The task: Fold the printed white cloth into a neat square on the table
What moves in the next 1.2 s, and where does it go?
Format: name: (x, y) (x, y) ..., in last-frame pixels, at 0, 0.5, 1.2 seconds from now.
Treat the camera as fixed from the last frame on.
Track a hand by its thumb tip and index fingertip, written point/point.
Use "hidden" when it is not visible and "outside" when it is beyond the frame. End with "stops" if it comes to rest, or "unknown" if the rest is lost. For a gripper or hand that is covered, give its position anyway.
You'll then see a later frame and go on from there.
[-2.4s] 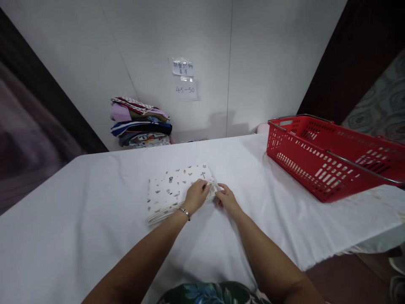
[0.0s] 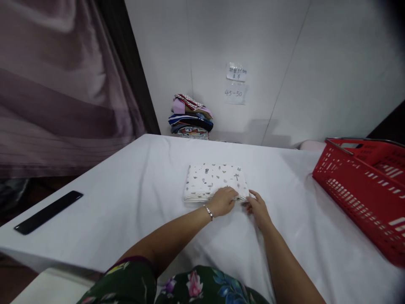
left hand: (232, 200)/(238, 198) (187, 199)/(191, 195) (184, 197)/(189, 196)

